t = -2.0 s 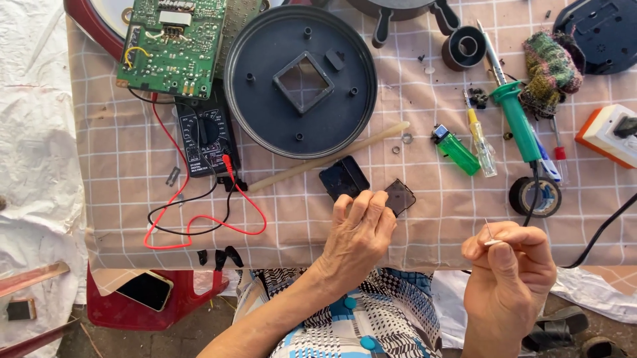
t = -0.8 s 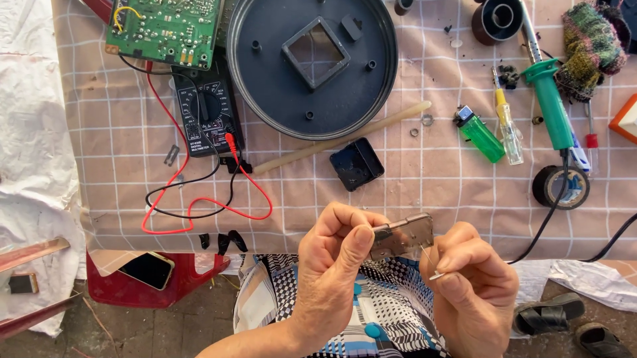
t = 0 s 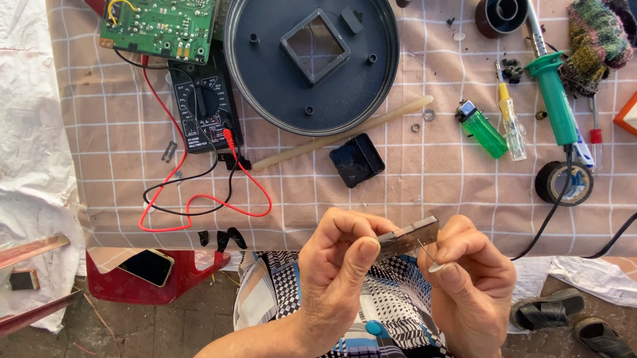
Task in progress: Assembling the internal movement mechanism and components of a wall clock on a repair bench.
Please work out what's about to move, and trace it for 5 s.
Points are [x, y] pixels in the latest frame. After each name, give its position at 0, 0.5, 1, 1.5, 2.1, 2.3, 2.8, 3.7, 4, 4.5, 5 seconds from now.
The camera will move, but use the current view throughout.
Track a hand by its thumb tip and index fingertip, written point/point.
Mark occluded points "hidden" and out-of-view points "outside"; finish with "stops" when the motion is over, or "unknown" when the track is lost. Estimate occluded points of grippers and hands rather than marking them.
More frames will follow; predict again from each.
smoky translucent plastic plate: [408, 239] [407, 237] [414, 238] [413, 238] [406, 230] [405, 230] [406, 230] [425, 232] [426, 240] [426, 233] [426, 233]
white gear with metal pin: [437, 267] [440, 270] [443, 267] [438, 260] [438, 257] [438, 256] [438, 257] [472, 267] [476, 274] [443, 269] [445, 262]
left hand: [369, 244]/[372, 244] [367, 233]/[372, 233] [379, 265]/[379, 260] [382, 262]/[380, 254] [368, 239]/[371, 236] [369, 242]/[372, 237] [374, 250]/[373, 244] [417, 282]/[410, 266] [423, 282]/[414, 275] [407, 283]/[418, 274] [407, 283]/[414, 272]
right hand: [447, 268]/[440, 263] [452, 272]/[443, 265] [450, 267]/[444, 262] [444, 259]/[447, 258] [447, 257]/[441, 251] [444, 256]/[440, 252] [446, 257]/[442, 252] [479, 265]/[472, 264] [487, 274]/[478, 269] [455, 271]/[448, 265] [454, 262]/[448, 258]

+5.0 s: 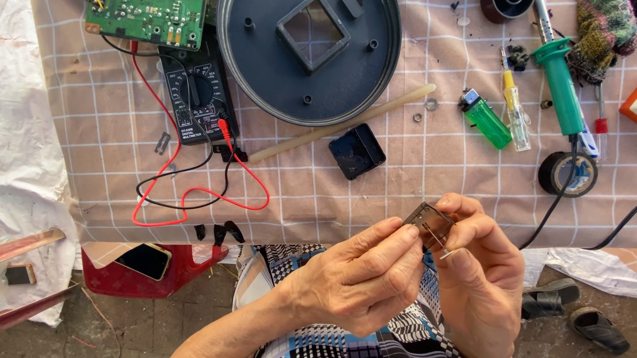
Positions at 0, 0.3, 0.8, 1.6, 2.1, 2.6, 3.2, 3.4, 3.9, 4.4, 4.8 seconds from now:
smoky translucent plastic plate: [429, 225] [431, 225] [419, 225] [414, 194] [427, 142] [428, 138] [420, 144] stops
white gear with metal pin: [449, 255] [451, 254] [448, 245] [485, 236] [486, 185] [502, 185] [524, 172] [543, 69] hidden hidden hidden
left hand: [411, 277]/[418, 265] [414, 273]/[421, 263] [412, 277]/[421, 257] [417, 248]/[409, 248] [451, 183]/[449, 193] [466, 174]/[461, 171] [365, 187]/[371, 178] [362, 185]/[368, 175] [349, 183]/[356, 175] [354, 183]/[361, 175] [349, 189]/[359, 176]
right hand: [458, 255]/[452, 250] [461, 255]/[455, 250] [456, 245]/[452, 250] [489, 234]/[481, 235] [485, 184]/[485, 184] [497, 184]/[490, 177] [527, 163]/[532, 155] [539, 75]/[542, 76] outside [578, 140]/[616, 115] [501, 40]/[519, 35]

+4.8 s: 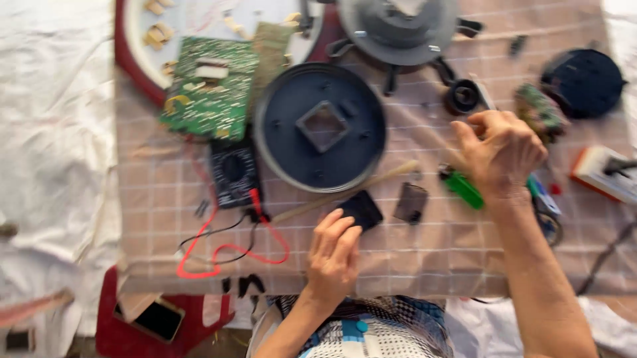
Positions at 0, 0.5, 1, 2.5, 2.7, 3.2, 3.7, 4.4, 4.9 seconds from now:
white gear with metal pin: hidden [464, 141] [524, 204] [489, 211] [481, 209] stops
slotted metal contact strip: [202, 209] [202, 209] [202, 209] hidden [228, 228] [389, 247] [393, 253] [383, 214] [408, 193]
small bluish metal clip: hidden hidden hidden hidden hidden [398, 250] [405, 251] [480, 239] [493, 245]
left hand: [353, 238]/[360, 228] [340, 239]/[346, 233] [217, 253]/[228, 239] [168, 223]/[166, 222] [213, 228]/[210, 231] [391, 244]/[388, 248] [390, 241]/[398, 245] [384, 219]/[386, 206] [405, 204]/[414, 185]
right hand: [457, 126]/[469, 123] [467, 137]/[468, 138] [527, 203]/[526, 206] [493, 210]/[497, 211] [486, 208]/[491, 210] [465, 237]/[470, 236] [417, 258]/[414, 262] [486, 248]/[483, 247] [501, 254]/[497, 253]

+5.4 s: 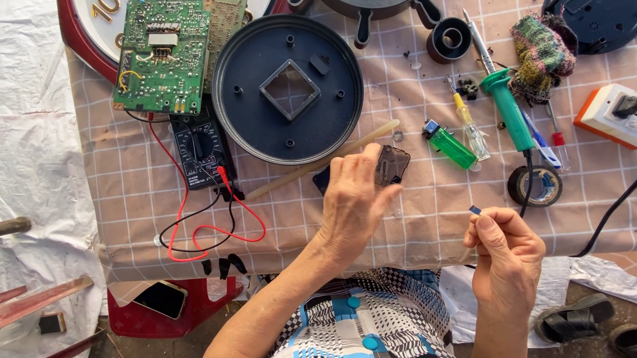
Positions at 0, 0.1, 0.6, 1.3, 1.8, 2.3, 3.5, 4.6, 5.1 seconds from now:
smoky translucent plastic plate: [392, 166] [392, 166] [386, 172] [397, 166] [394, 178] [396, 178] [385, 204] [363, 198] [375, 191]
slotted metal contact strip: [383, 165] [382, 166] [379, 172] hidden hidden [391, 173] [375, 197] [355, 195] [369, 189]
small bluish metal clip: [475, 210] [473, 210] [467, 212] [459, 211] [436, 202] [444, 201] [389, 186] [415, 182] [404, 183]
left hand: [403, 189]/[378, 146] [407, 198]/[387, 144] [369, 188]/[365, 174] [368, 159]/[372, 162] [368, 172]/[376, 161] [384, 195]/[382, 165] [386, 221]/[378, 181] [361, 221]/[347, 184] [372, 215]/[367, 178]
right hand: [480, 220]/[479, 220] [479, 219]/[478, 219] [474, 222]/[470, 222] [464, 220]/[465, 218] [441, 206]/[442, 204] [451, 207]/[452, 205] [389, 192]/[386, 195] [420, 180]/[420, 186] [433, 176]/[438, 173]

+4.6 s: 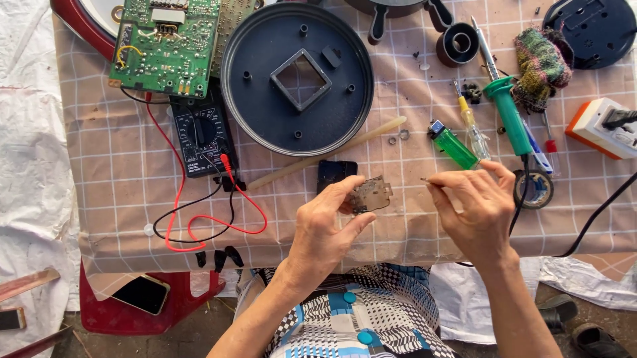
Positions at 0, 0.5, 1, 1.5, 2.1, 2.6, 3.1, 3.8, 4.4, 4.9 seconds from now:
smoky translucent plastic plate: [369, 195] [383, 190] [420, 209] [409, 217] [399, 212] [402, 203] [406, 200] [403, 212] [400, 221] [403, 220]
slotted metal contact strip: [368, 190] [382, 185] [418, 202] hidden hidden [421, 208] [407, 202] [402, 217] [399, 221] [401, 223]
small bluish metal clip: [425, 180] [412, 181] stops
left hand: [373, 216]/[362, 179] [382, 211]/[381, 174] [415, 233]/[416, 192] [406, 238]/[411, 200] [399, 231]/[402, 188] [402, 227]/[393, 194] [406, 222]/[393, 201] [400, 235]/[395, 199] [401, 243]/[397, 204] [401, 243]/[395, 205]
right hand: [431, 178]/[432, 184] [444, 174]/[450, 172] [435, 212]/[439, 206] [413, 209]/[414, 208] [414, 198]/[417, 201] [430, 209]/[430, 217] [415, 203]/[414, 212] [421, 218]/[418, 205] [406, 220]/[412, 207] [409, 222]/[413, 209]

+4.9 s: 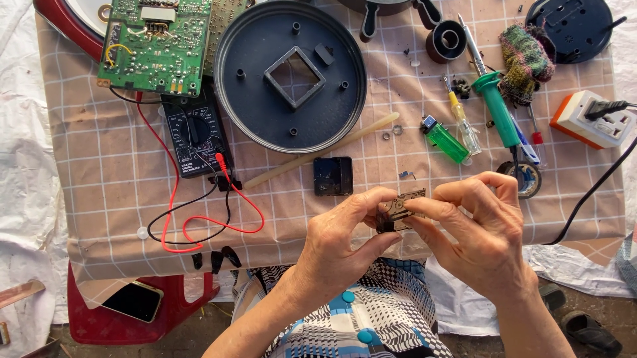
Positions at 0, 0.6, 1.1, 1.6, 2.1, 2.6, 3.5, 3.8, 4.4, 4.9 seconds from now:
smoky translucent plastic plate: [400, 212] [402, 212] [402, 214] [396, 212] [376, 198] [360, 195] [363, 202] [369, 205] [364, 196] [371, 200]
slotted metal contact strip: [399, 215] [401, 216] [402, 216] [394, 214] [374, 200] [359, 196] [363, 204] [368, 208] [364, 198] [371, 203]
small metal nut: [386, 136] [386, 136] [386, 136] [386, 136] [386, 136] [386, 136] [382, 140] [383, 143] [415, 160] hidden
left hand: [399, 234]/[393, 197] [402, 237]/[393, 198] [402, 240]/[393, 199] [395, 235]/[390, 201] [374, 221]/[362, 184] [361, 218]/[345, 180] [362, 227]/[345, 185] [367, 232]/[351, 192] [370, 221]/[350, 183] [381, 223]/[360, 185]
right hand: [406, 214]/[410, 201] [405, 219]/[414, 202] [407, 220]/[418, 209] [399, 213]/[406, 208] [490, 179]/[495, 181] [401, 176]/[401, 175] [382, 139]/[384, 138] [386, 146]/[386, 141] [416, 162]/[418, 155] [376, 195]/[376, 195]

